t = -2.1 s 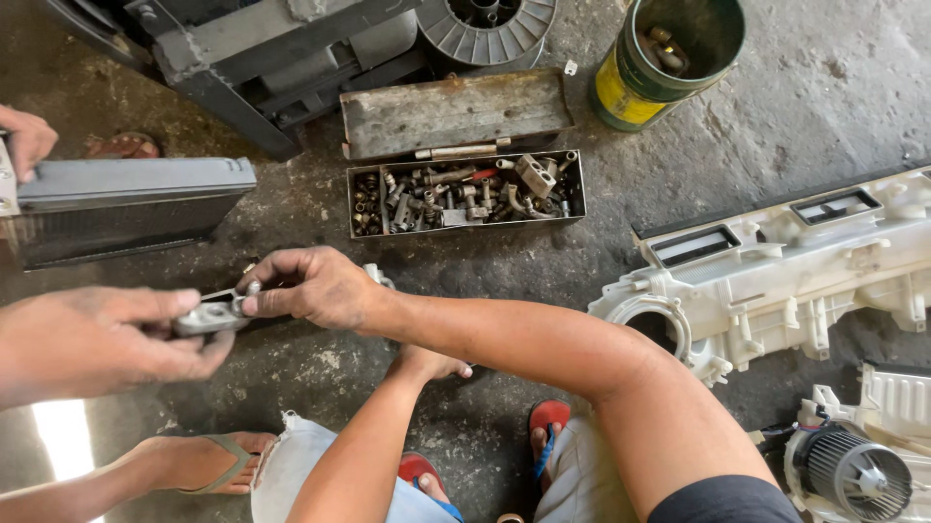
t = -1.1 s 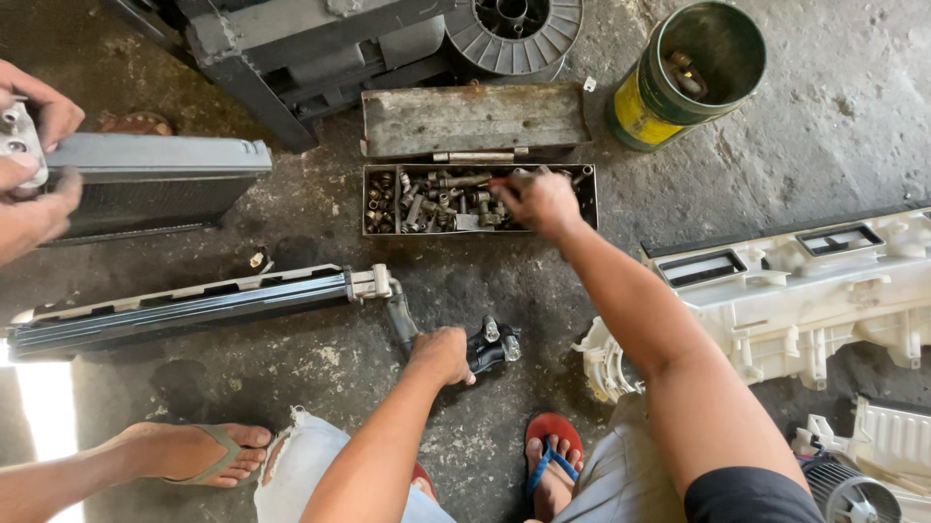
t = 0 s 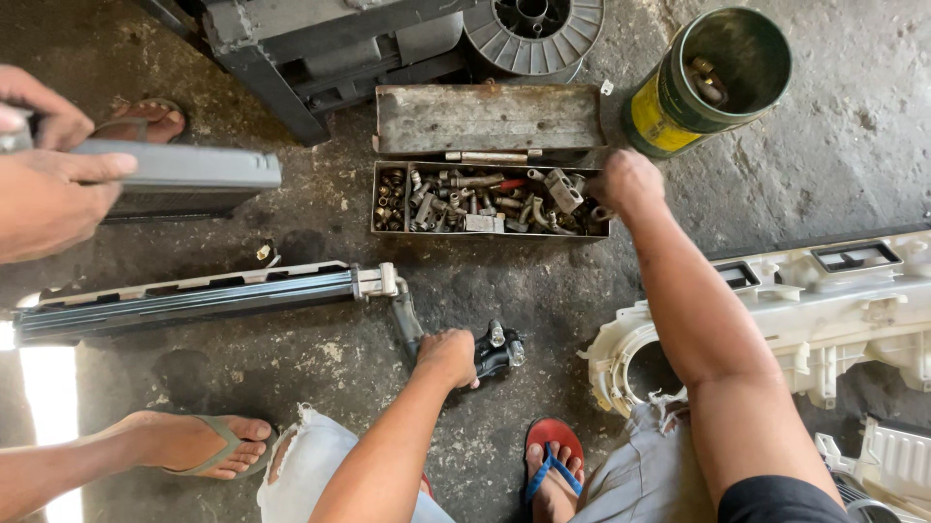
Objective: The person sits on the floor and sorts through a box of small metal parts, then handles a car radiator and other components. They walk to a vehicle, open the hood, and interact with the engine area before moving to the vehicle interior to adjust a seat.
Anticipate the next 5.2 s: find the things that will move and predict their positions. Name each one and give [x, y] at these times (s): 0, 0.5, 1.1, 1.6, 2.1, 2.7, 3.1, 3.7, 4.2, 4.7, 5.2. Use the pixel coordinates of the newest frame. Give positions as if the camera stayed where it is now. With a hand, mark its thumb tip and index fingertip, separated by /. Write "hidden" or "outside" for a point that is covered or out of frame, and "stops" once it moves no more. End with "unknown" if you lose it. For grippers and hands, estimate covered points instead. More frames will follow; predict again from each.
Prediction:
black radiator core with insulated pipes: [233, 298] [232, 295] [234, 292] [228, 295] [219, 304] [215, 301] [223, 306] [226, 311] [211, 339] [234, 351] [220, 365]
T-shaped metal pipe fitting: hidden hidden hidden hidden hidden [550, 235] [505, 301] [505, 301] [505, 301] hidden hidden
short metal tube fitting with flange: hidden hidden hidden hidden hidden hidden hidden hidden [481, 189] [549, 277] [498, 346]
left hand: [475, 386]/[463, 354] [476, 388]/[462, 356] [474, 386]/[460, 358] [477, 391]/[462, 357] [473, 398]/[459, 359] [468, 405]/[454, 366] [470, 409]/[456, 368] [470, 418]/[454, 376] [465, 411]/[451, 373] [486, 379]/[448, 327] [489, 385]/[453, 330]
right hand: [592, 184]/[610, 174] [584, 183]/[598, 183] [672, 185]/[677, 189] [546, 214]/[546, 203] [478, 217]/[471, 182] [528, 212]/[537, 224] [447, 218]/[438, 190] [438, 201]/[450, 204] [498, 172]/[496, 184] [559, 257]/[550, 269] [504, 350]/[508, 334]

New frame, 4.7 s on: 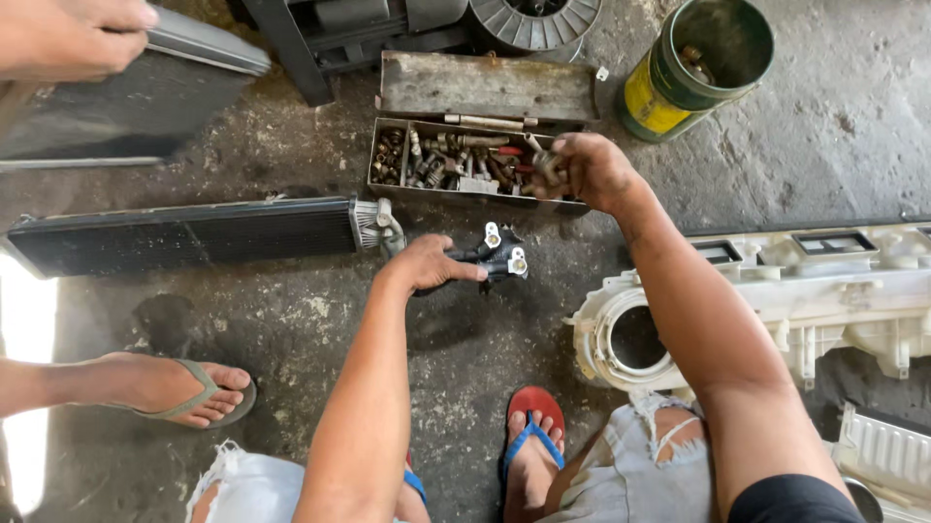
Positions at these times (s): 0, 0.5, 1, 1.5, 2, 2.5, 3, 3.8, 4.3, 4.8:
black radiator core with insulated pipes: [240, 232] [226, 245] [215, 250] [204, 260] [190, 259] [181, 254] [187, 256] [230, 244] [222, 237] [221, 236]
short metal tube fitting with flange: [547, 164] [496, 238] [493, 249] [501, 248] [509, 247] [508, 270] [513, 279] [517, 260] [514, 239] [513, 229]
left hand: [482, 281]/[446, 245] [485, 287]/[451, 248] [483, 296]/[454, 267] [478, 307]/[459, 287] [474, 299]/[454, 269] [470, 285]/[450, 262] [470, 294]/[449, 270] [478, 276]/[456, 253] [493, 255]/[462, 241] [511, 256]/[499, 214]
right hand: [557, 142]/[549, 156] [501, 238]/[506, 229] [496, 269]/[497, 246] [490, 287]/[488, 268] [512, 260]/[505, 247] [501, 288]/[501, 260] [516, 244]/[515, 263] [521, 245]/[508, 246] [527, 227]/[505, 244] [517, 206]/[503, 236]

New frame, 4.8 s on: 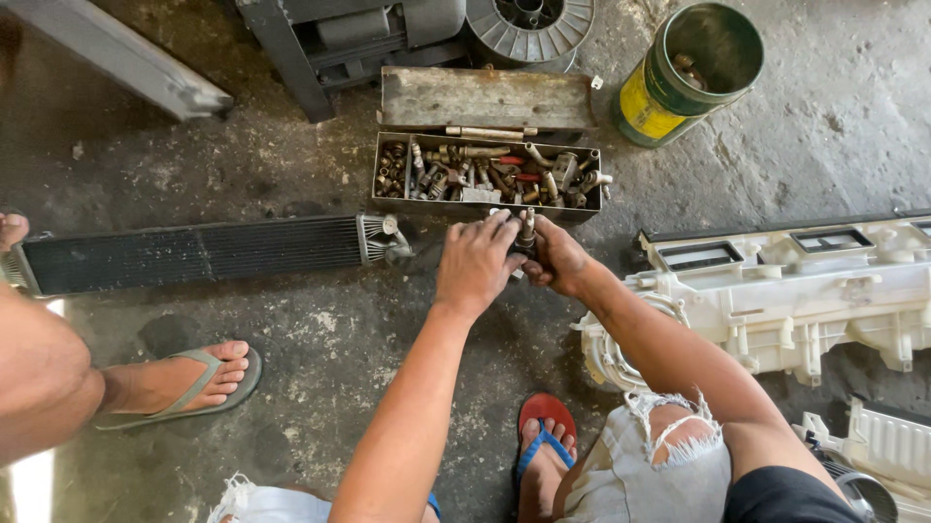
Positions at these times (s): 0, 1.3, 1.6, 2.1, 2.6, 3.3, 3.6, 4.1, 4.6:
black radiator core with insulated pipes: [236, 250] [276, 247] [262, 280] [216, 325] [204, 306] [257, 266] [235, 266] stops
short metal tube fitting with flange: [527, 232] [527, 222] [517, 263] [472, 306] [470, 297] [523, 296] stops
left hand: [527, 260]/[514, 218] [537, 255]/[509, 219] [530, 284]/[491, 276] [443, 288]/[428, 324] [435, 271]/[423, 308] [505, 266]/[491, 273] [426, 247]/[409, 245] [354, 214]/[316, 197] [293, 234]/[265, 246]
right hand: [531, 209]/[517, 240] [537, 202]/[540, 252] [518, 215]/[523, 239] [448, 262]/[487, 279] [451, 240]/[484, 265] [513, 283]/[499, 276] [565, 220]/[548, 227] [546, 190]/[545, 197] [480, 164]/[488, 157]

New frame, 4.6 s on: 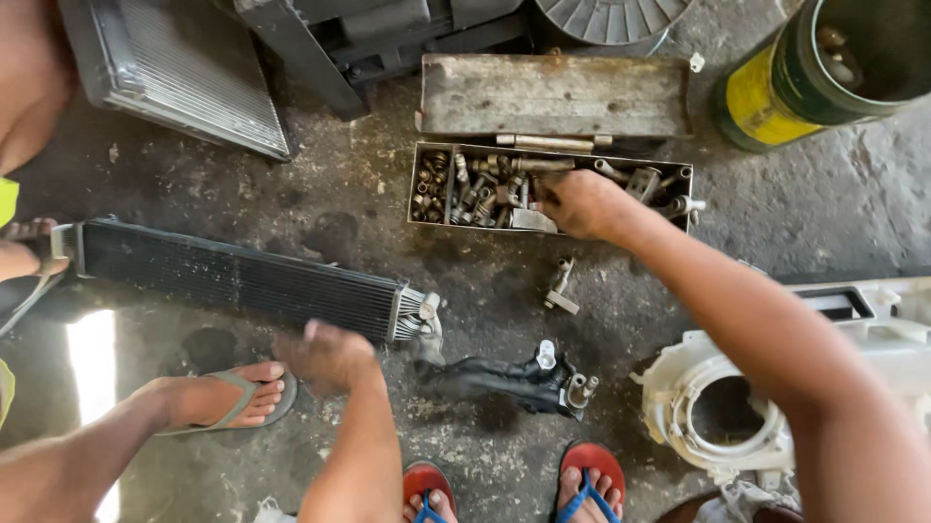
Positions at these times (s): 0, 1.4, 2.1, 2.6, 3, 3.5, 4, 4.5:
left hand: [305, 307]/[276, 315] [164, 347]/[232, 382] [179, 328]/[237, 375] [199, 360]/[241, 380] [196, 358]/[244, 385] [181, 342]/[236, 383] [170, 342]/[239, 376] [188, 321]/[243, 367]
right hand: [539, 209]/[551, 195] [542, 156]/[529, 149] [504, 155]/[509, 134] [483, 161]/[507, 138] [544, 154]/[555, 143] [578, 130]/[578, 128] [542, 169]/[538, 167] [524, 161]/[537, 144]

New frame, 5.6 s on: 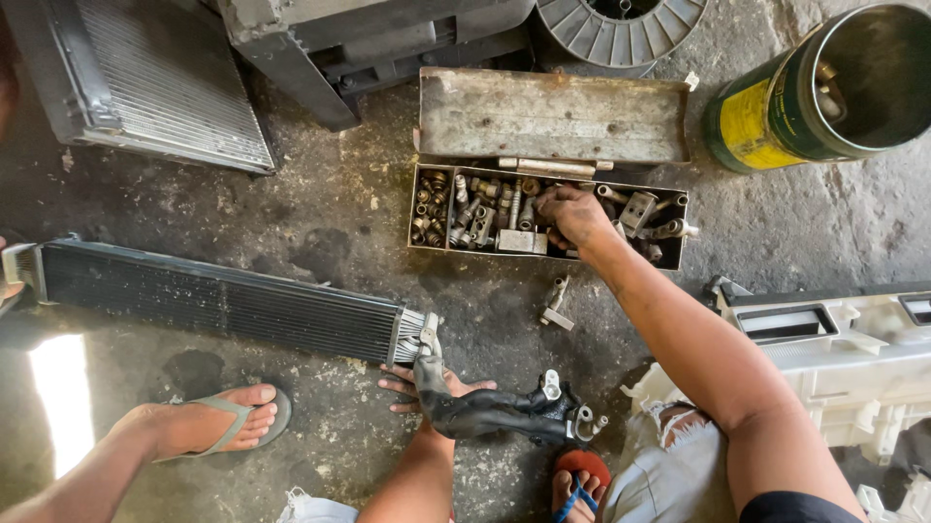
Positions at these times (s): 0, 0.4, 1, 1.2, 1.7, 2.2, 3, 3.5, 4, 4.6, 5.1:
rectangular aluminium block fitting: [521, 241] [547, 242] [579, 244] stops
left hand: [193, 390]/[259, 428] [194, 408]/[256, 437] [208, 369]/[259, 413] [205, 397]/[268, 418] [223, 379]/[273, 407] [208, 384]/[262, 413] [265, 391]/[286, 411] [244, 368]/[271, 415] [457, 359]/[377, 320] [492, 376]/[406, 343] [495, 367]/[415, 344]
right hand: [538, 206]/[537, 207] [546, 210]/[554, 206] [614, 146]/[598, 141] [638, 137]/[621, 129] [493, 228]/[472, 210] [501, 223]/[470, 204] [499, 225]/[471, 201] [577, 217]/[588, 211] [585, 219]/[589, 202] [564, 215]/[561, 197] [580, 197]/[558, 196]

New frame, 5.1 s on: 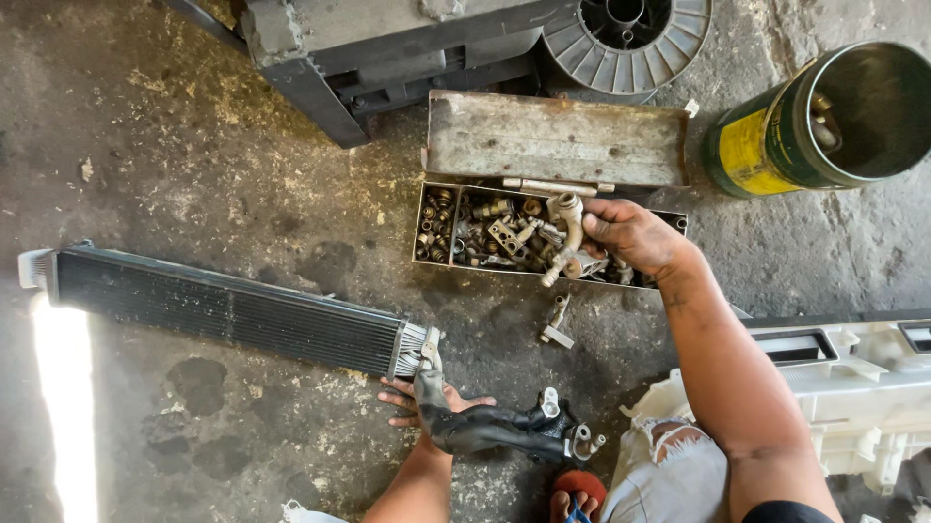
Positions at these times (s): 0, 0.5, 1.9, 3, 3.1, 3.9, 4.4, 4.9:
curved aluminium elbow pipe: [567, 237] [563, 228] [438, 230] stops
rectangular aluminium block fitting: [586, 264] [586, 264] [586, 264] [586, 264] [586, 264] [586, 264] [577, 258] [513, 233]
right hand: [582, 220]/[560, 218] [572, 209]/[551, 207] [562, 236]/[555, 233] [503, 253]/[490, 246] [508, 247]/[489, 229] [595, 227]/[601, 214] [581, 261]/[564, 230] [621, 238]/[614, 232]

